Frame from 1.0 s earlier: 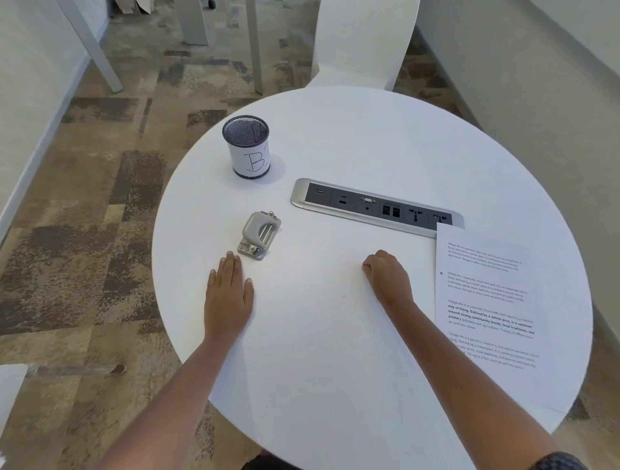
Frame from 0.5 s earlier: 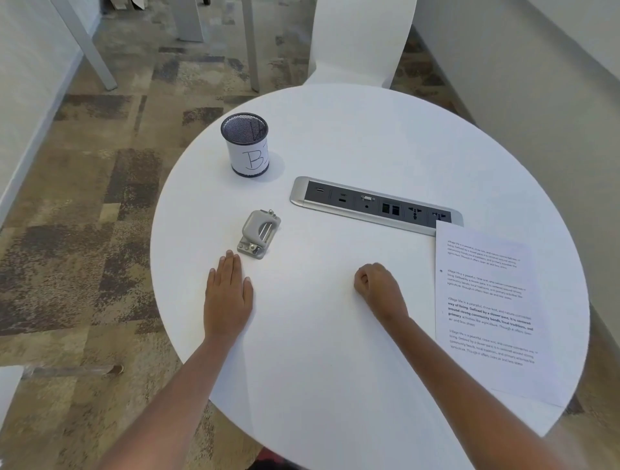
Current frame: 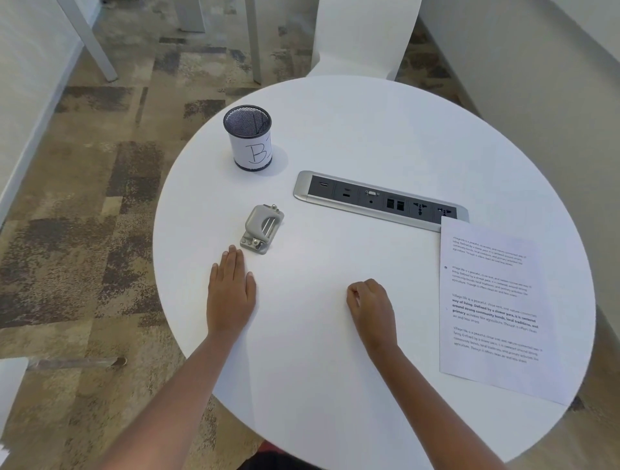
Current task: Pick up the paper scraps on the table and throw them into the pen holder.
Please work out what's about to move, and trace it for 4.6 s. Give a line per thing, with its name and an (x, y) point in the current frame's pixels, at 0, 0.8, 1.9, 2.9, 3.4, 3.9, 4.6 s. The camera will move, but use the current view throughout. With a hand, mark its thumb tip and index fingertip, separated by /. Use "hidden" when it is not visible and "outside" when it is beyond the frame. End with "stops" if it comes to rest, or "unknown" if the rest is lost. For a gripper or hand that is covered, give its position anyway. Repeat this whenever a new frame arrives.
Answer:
tiny white paper scrap: (350, 289) (354, 277) (255, 116) hidden hidden hidden hidden
tiny white paper scrap: hidden hidden hidden (334, 294) (330, 359) (330, 332) (320, 206)
left hand: (247, 276)/(237, 261) (244, 273)/(235, 261) (231, 234)/(227, 224) (250, 278)/(239, 263) (257, 291)/(245, 277) (256, 290)/(246, 275) (229, 244)/(220, 225)
right hand: (358, 290)/(355, 294) (360, 276)/(356, 282) (263, 112)/(265, 117) (338, 297)/(333, 298) (335, 364)/(331, 362) (336, 358)/(336, 362) (326, 206)/(321, 207)

